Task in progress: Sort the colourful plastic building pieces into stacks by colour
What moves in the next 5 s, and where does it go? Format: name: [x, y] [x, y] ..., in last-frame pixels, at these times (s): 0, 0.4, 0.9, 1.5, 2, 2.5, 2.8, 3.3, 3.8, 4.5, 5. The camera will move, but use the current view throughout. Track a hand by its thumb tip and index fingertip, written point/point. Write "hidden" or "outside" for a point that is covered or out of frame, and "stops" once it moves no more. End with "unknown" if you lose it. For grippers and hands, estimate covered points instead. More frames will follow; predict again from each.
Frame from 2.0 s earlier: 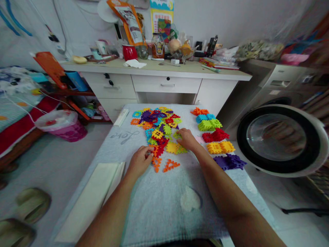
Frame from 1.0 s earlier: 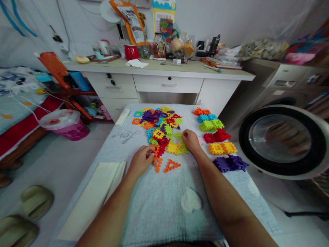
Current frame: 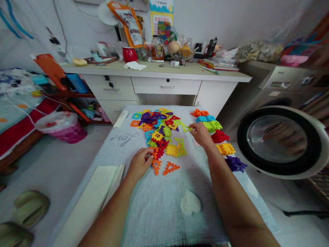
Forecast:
lime green triangle piece: [186, 128] [218, 121] [216, 125] [218, 125] [218, 125] [218, 125] [218, 125] [218, 125] [218, 125] hidden hidden
lime green open plastic piece: [181, 150] [181, 150] [181, 150] [181, 150] [181, 149] [180, 145] [181, 147] [181, 145] [181, 144] [208, 123] [217, 124]
orange triangle piece: [156, 166] [156, 166] [156, 166] [156, 166] [157, 166] [155, 160] [151, 155] [153, 150] [154, 152] stops
left hand: [152, 157]/[154, 154] [152, 157]/[154, 154] [151, 156]/[153, 154] [155, 158]/[154, 153] [164, 177]/[157, 150] [158, 164]/[156, 147] [153, 159]/[154, 146] [149, 148]/[150, 148] [149, 149]/[149, 148] [147, 148]/[148, 148] [150, 150]/[150, 149]
right hand: [191, 131]/[189, 128] [223, 123]/[220, 121] [223, 126]/[219, 126] [187, 139]/[185, 136] [183, 144]/[179, 139] [181, 145]/[179, 141] [186, 143]/[182, 141] [184, 146]/[184, 144] [185, 147]/[183, 140] [212, 127]/[210, 123] [223, 125]/[221, 123]

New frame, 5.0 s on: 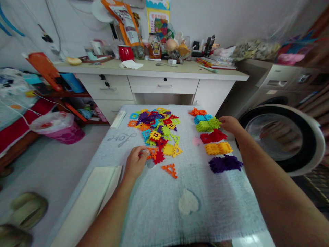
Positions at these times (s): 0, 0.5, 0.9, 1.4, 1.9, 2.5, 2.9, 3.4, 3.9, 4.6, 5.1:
yellow square piece: [169, 150] [169, 150] [169, 150] [168, 150] [168, 149] [176, 148] [178, 150] [226, 142] [225, 147] stops
red gear piece: [159, 156] [159, 156] [159, 156] [160, 150] [161, 146] [165, 155] stops
left hand: [148, 151]/[148, 149] [149, 151]/[148, 150] [147, 157]/[148, 153] [149, 154]/[151, 154] [150, 154]/[153, 154] [145, 154]/[148, 150] stops
right hand: [221, 124]/[218, 122] [217, 121]/[216, 117] [179, 150]/[176, 145] [169, 158]/[171, 147] [173, 153]/[170, 153] [179, 150]/[177, 140] [178, 154]/[176, 147] [227, 146]/[219, 139] [228, 149]/[221, 143] [229, 149]/[222, 146] [184, 158]/[178, 152]

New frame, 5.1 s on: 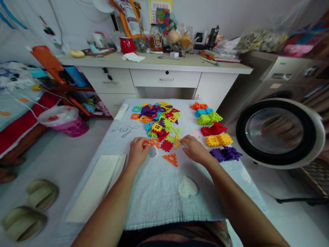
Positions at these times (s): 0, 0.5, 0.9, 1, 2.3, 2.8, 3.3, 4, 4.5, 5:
yellow triangle piece: [177, 143] [180, 146] [182, 145] [184, 146] [210, 138] [226, 130] [226, 136] stops
orange triangle piece: [172, 158] [172, 158] [172, 158] [172, 158] [172, 158] [172, 158] [172, 158] [171, 159] [177, 147] [180, 146]
orange triangle piece: [154, 143] [154, 145] [155, 145] [154, 145] [155, 145] [155, 145] [154, 145] [153, 146] [155, 149] [158, 150]
left hand: [147, 145]/[150, 142] [145, 147]/[151, 143] [148, 146]/[151, 143] [149, 146]/[152, 144] [151, 146]/[153, 144] [151, 145]/[152, 144] [151, 146]/[152, 144] [149, 148]/[150, 145] [157, 155]/[157, 145] [156, 154]/[159, 145]
right hand: [185, 149]/[179, 143] [186, 146]/[180, 144] [188, 147]/[183, 144] [190, 147]/[184, 143] [210, 139]/[212, 137] [225, 132]/[225, 130] [225, 137]/[227, 135] [170, 166]/[169, 155] [181, 149]/[176, 145] [185, 151]/[182, 146]

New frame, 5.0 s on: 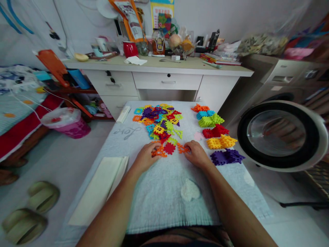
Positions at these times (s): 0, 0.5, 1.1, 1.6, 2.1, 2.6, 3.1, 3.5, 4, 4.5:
orange triangle piece: [182, 148] [183, 144] [193, 123] [206, 102] [200, 106] [198, 106] [203, 108] stops
left hand: [158, 156]/[161, 147] [162, 160]/[160, 142] [151, 127]/[149, 125] [149, 129]/[148, 128] [149, 129]/[148, 127] [148, 130]/[148, 127] [143, 129]/[142, 125] [143, 128]/[142, 124] [148, 128]/[145, 124] [149, 128]/[146, 124]
right hand: [187, 153]/[184, 148] [186, 148]/[185, 145] [197, 126]/[196, 124] [208, 105]/[209, 104] [200, 107]/[203, 106] [200, 107]/[203, 106] [171, 111]/[174, 107] [167, 119]/[170, 114] [166, 110]/[168, 108] [162, 117]/[164, 114]

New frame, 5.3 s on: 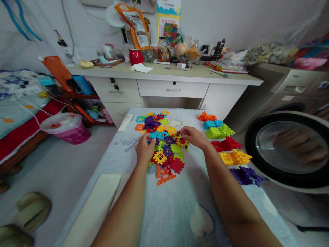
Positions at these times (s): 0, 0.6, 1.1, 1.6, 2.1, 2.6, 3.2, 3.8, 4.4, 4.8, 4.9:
lime green square piece: hidden [187, 148] [192, 140] [227, 127] [226, 129] [227, 129] [229, 130] [229, 130] [229, 130] hidden hidden
lime green gear piece: [176, 149] [176, 149] [176, 149] [176, 149] [176, 149] [176, 149] [176, 148] [178, 149] [180, 150] [214, 129] [217, 128]
right hand: [183, 138]/[181, 135] [187, 153]/[184, 144] [194, 146]/[191, 136] [229, 129]/[224, 122] [229, 132]/[223, 124] [211, 132]/[206, 124] [178, 154]/[175, 145] [181, 152]/[177, 148] [181, 156]/[178, 143] [213, 134]/[208, 124] [216, 133]/[212, 123]

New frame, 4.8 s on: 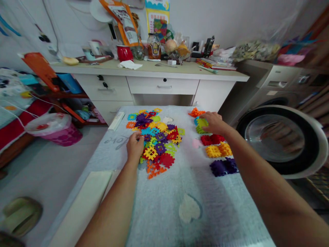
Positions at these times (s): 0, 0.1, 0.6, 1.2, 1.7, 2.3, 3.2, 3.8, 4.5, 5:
lime green square frame piece: [181, 132] [181, 132] [181, 132] [181, 132] [181, 132] [181, 133] [204, 122] [205, 124] stops
right hand: [202, 128]/[197, 119] [206, 127]/[201, 119] [206, 128]/[201, 121] [205, 128]/[201, 121] [203, 125]/[199, 117] [182, 136]/[182, 131] [205, 126]/[200, 119] [208, 127]/[203, 119] [173, 141]/[171, 135] [180, 132]/[178, 134]

